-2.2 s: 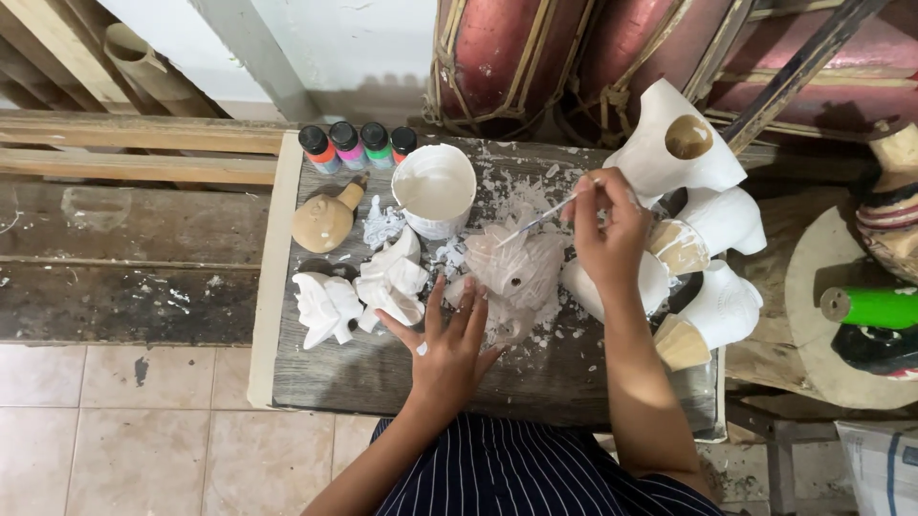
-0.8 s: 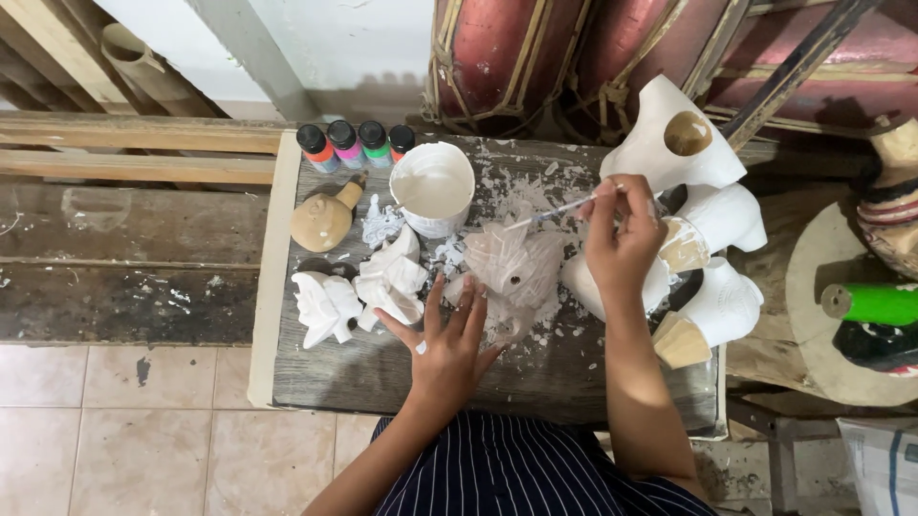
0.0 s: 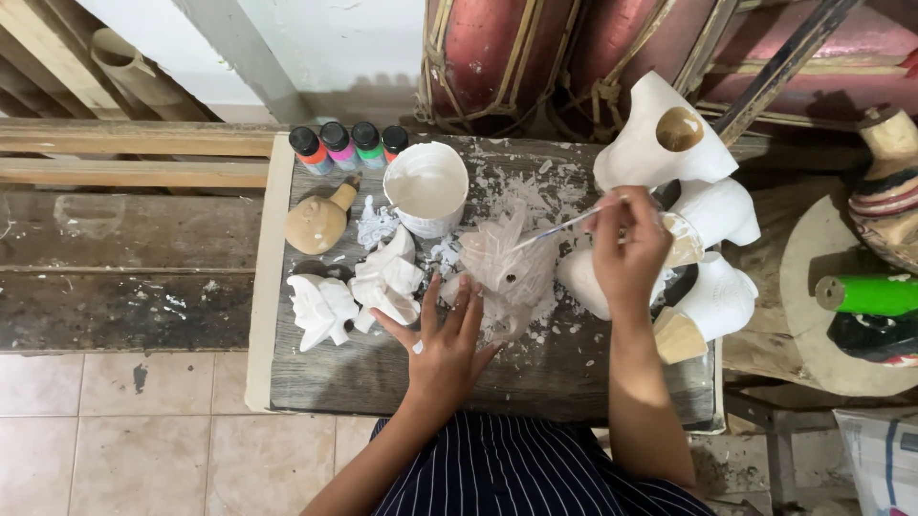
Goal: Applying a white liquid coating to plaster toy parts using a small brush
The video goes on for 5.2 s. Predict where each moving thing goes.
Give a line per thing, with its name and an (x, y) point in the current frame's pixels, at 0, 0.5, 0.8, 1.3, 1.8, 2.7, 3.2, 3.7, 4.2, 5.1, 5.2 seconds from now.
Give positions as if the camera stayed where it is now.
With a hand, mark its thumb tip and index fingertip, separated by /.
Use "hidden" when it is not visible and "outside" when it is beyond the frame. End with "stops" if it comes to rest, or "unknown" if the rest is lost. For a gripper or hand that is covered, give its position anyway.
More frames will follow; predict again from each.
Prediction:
small thin paintbrush: (562, 225) (569, 239) (569, 239) (550, 223) (537, 209) (530, 202) (518, 211) (553, 168) (441, 173) (548, 231) (538, 238)
right hand: (608, 201)/(596, 207) (621, 218)/(607, 226) (619, 220)/(603, 225) (584, 200)/(574, 214) (576, 183)/(563, 192) (567, 175)/(557, 185) (551, 178)/(541, 195) (600, 153)/(585, 158) (442, 156)/(442, 167) (596, 201)/(582, 207) (583, 210)/(570, 220)

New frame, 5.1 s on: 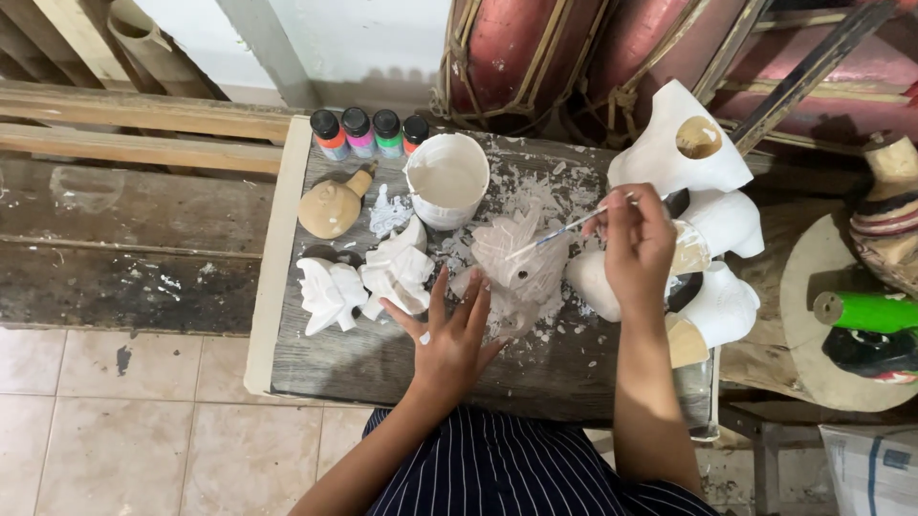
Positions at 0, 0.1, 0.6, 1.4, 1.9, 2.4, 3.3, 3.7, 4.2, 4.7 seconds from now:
small thin paintbrush: (567, 228) (556, 235) (551, 228) (533, 232) (533, 228) (532, 215) (559, 227) (546, 220) (542, 208) (529, 212)
left hand: (501, 339)/(487, 287) (499, 341)/(487, 287) (497, 344)/(487, 286) (498, 332)/(489, 287) (513, 325)/(488, 288) (514, 321)/(489, 289) (510, 330)/(491, 286) (509, 334)/(490, 286) (515, 327)/(490, 288) (511, 326)/(489, 286)
right hand: (617, 201)/(602, 206) (603, 209)/(589, 219) (584, 206)/(572, 211) (569, 201)/(557, 216) (568, 199)/(556, 209) (559, 191)/(548, 207) (594, 199)/(580, 210) (582, 191)/(572, 206) (579, 179)/(568, 194) (563, 184)/(552, 199)

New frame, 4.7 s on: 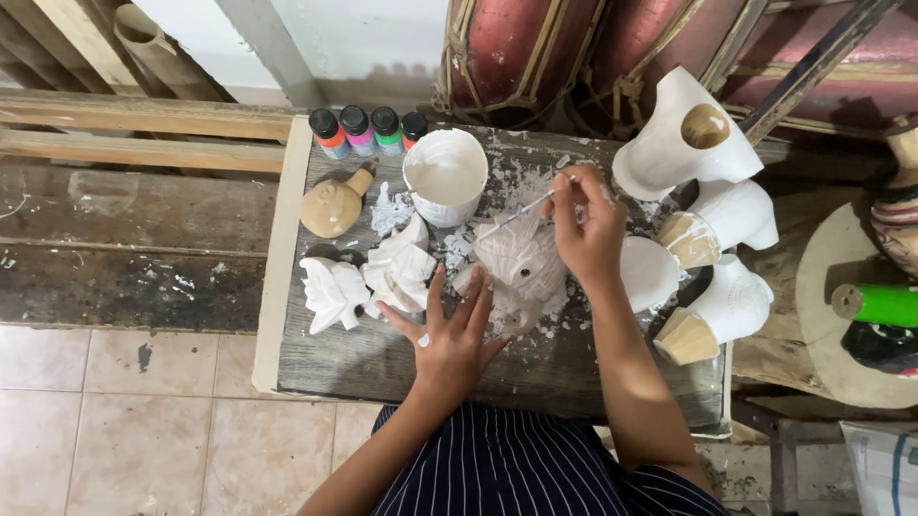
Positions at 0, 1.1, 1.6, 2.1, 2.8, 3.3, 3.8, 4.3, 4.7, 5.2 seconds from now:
small thin paintbrush: (528, 208) (547, 201) (553, 213) (567, 210) (565, 205) (556, 234) (574, 251) (604, 233) (579, 236) (576, 208)
right hand: (562, 179)/(551, 194) (586, 178)/(571, 186) (590, 185)/(577, 195) (608, 188)/(595, 195) (611, 187)/(596, 190) (590, 215)/(577, 224) (617, 235)/(601, 240) (660, 222)/(644, 228) (620, 216)/(607, 221) (624, 189)/(614, 198)

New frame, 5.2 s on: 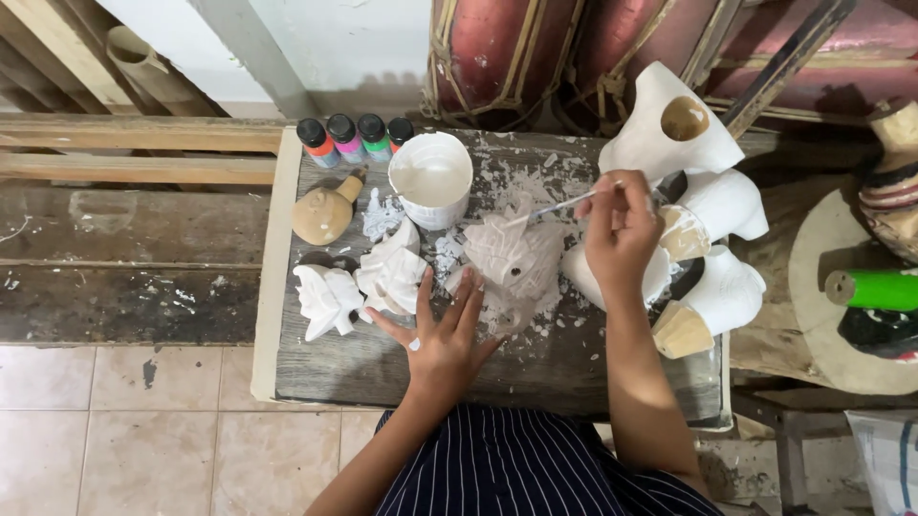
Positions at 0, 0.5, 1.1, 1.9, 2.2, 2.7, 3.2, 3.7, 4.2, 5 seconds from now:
small thin paintbrush: (559, 205) (549, 197) (545, 188) (433, 174) (441, 172) (607, 256) (588, 275) (606, 263) (601, 271) (588, 266)
left hand: (506, 317)/(478, 289) (507, 320)/(478, 285) (505, 321)/(478, 284) (503, 324)/(474, 282) (500, 337)/(472, 284) (494, 336)/(471, 276) (498, 335)/(475, 277) (501, 333)/(474, 281) (502, 335)/(476, 278) (495, 338)/(475, 280)
right hand: (605, 184)/(596, 194) (597, 179)/(583, 183) (591, 165)/(577, 173) (433, 162)/(426, 161) (455, 154)/(453, 162) (684, 242)/(661, 251) (643, 264)/(627, 269) (663, 267)/(647, 266) (658, 268)/(644, 272) (644, 252)/(628, 259)

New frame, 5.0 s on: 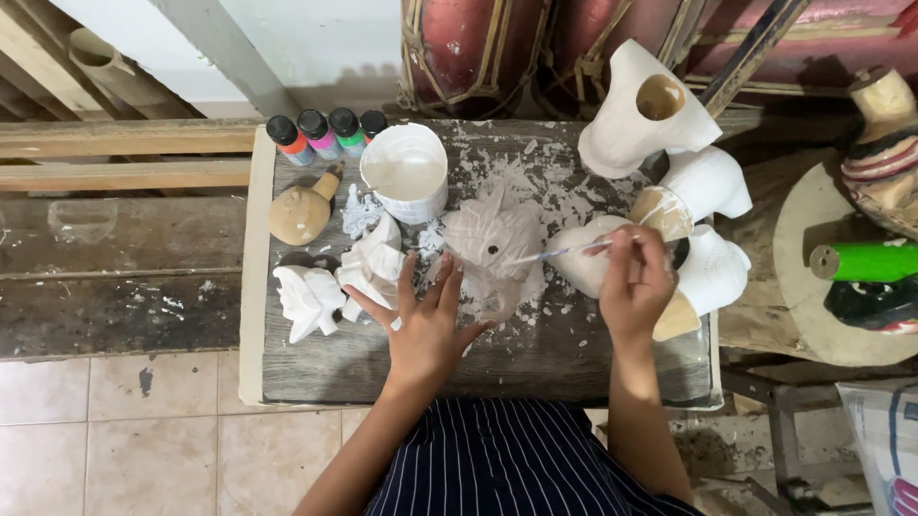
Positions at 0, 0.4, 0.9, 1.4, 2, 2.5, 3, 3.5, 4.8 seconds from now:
small thin paintbrush: (568, 251) (592, 232) (598, 227) (574, 247) (568, 259) (587, 236) (595, 222) (569, 247) (581, 248)
right hand: (624, 234)/(608, 243) (653, 228)/(634, 230) (657, 217)/(639, 221) (622, 225)/(609, 239) (616, 233)/(603, 246) (638, 217)/(620, 225) (655, 210)/(639, 218) (621, 234)/(609, 241) (637, 247)/(622, 253)

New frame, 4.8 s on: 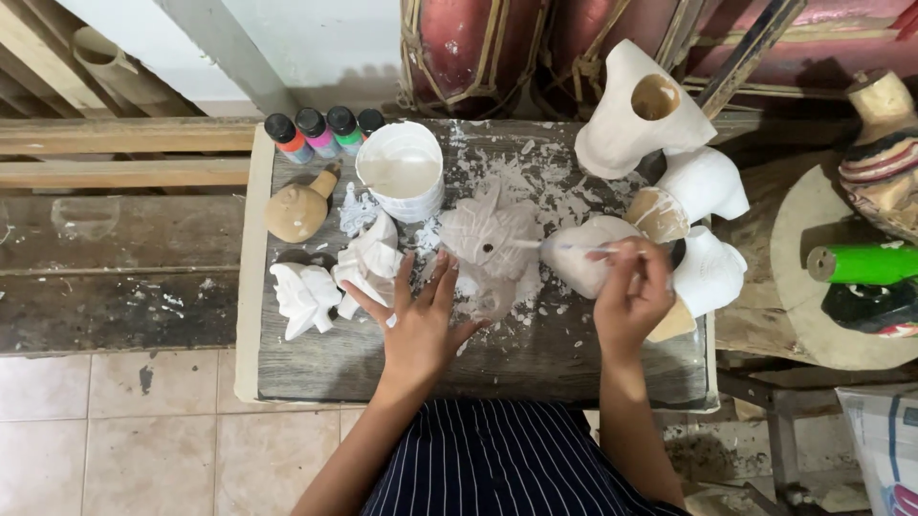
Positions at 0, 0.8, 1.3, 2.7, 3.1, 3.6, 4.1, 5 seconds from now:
small thin paintbrush: (574, 248) (571, 256) (554, 273) (559, 280) (535, 299) (552, 284) (570, 266) (564, 263)
right hand: (629, 247)/(615, 253) (630, 262)/(618, 264) (616, 282)/(601, 281) (611, 284)/(596, 289) (579, 294)/(567, 300) (602, 288)/(583, 298) (625, 270)/(610, 277) (614, 264)/(600, 271)

